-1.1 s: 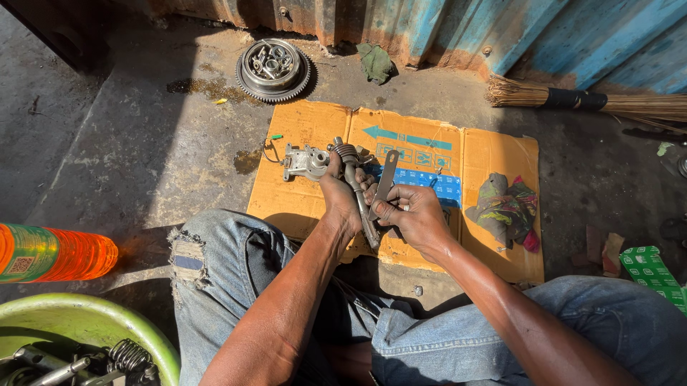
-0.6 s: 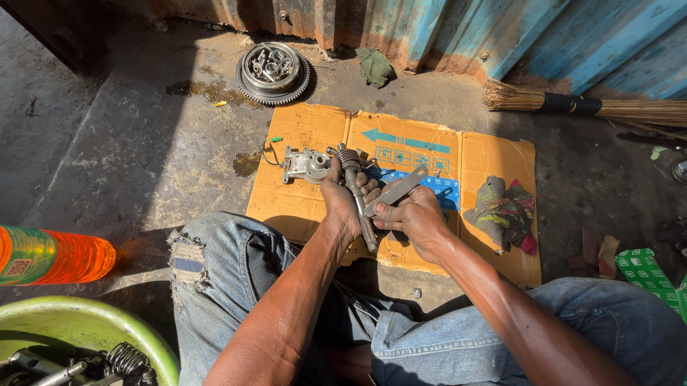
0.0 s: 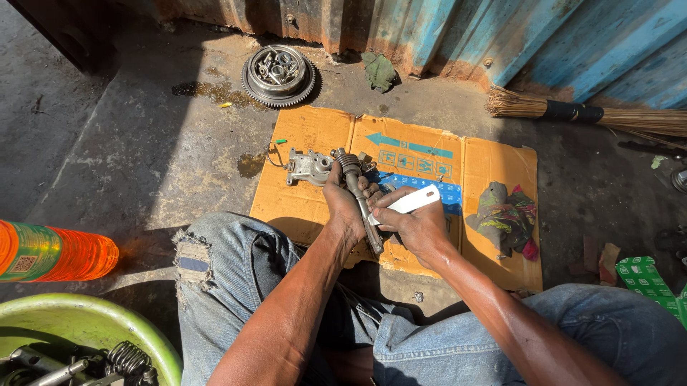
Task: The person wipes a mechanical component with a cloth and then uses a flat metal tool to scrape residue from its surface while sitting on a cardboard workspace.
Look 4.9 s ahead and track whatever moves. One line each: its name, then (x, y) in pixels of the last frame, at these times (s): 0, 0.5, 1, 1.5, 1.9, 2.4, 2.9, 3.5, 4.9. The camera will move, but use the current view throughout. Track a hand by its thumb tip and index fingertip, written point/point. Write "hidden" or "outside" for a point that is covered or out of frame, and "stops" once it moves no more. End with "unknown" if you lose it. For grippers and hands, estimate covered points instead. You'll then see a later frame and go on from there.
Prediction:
flat metal scraper blade: (406, 204) (410, 209) (413, 213) (412, 209) (406, 213) (410, 211) (410, 209) (406, 214) (377, 230)
left hand: (331, 163)/(354, 186) (330, 165)/(355, 189) (330, 162)/(356, 187) (329, 160)/(355, 187) (331, 161)/(354, 186) (333, 158)/(355, 186) (330, 158)/(355, 185) (334, 154)/(358, 182) (343, 147)/(366, 168)
right hand: (376, 214)/(378, 207) (382, 224)/(383, 219) (379, 228)/(381, 222) (380, 229)/(382, 222) (377, 223)/(379, 225) (379, 222)/(380, 224) (377, 223)/(378, 221) (377, 238)/(380, 233) (377, 237)/(376, 227)

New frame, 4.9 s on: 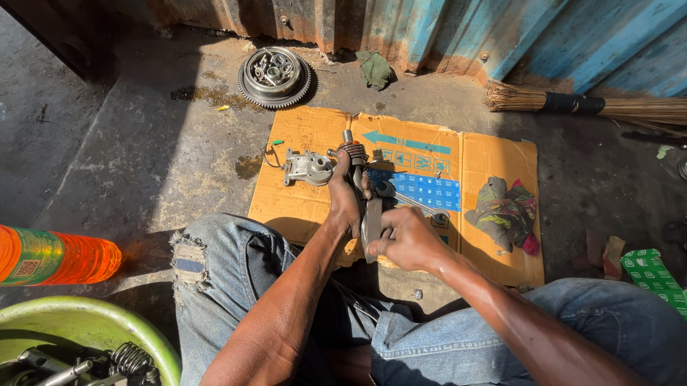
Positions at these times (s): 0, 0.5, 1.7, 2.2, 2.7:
metal shaft with coil spring: (359, 189) (361, 199) (366, 198) (361, 203) (362, 206)
flat metal scraper blade: (372, 228) (409, 180) (378, 214) (386, 200) (385, 189)
left hand: (337, 147)/(361, 167) (335, 156)/(360, 186) (345, 156)/(366, 183) (337, 163)/(360, 190) (341, 166)/(360, 191)
right hand: (372, 236)/(371, 226) (388, 207)/(387, 204) (371, 229)/(370, 219) (372, 215)/(368, 206) (372, 213)/(371, 208)

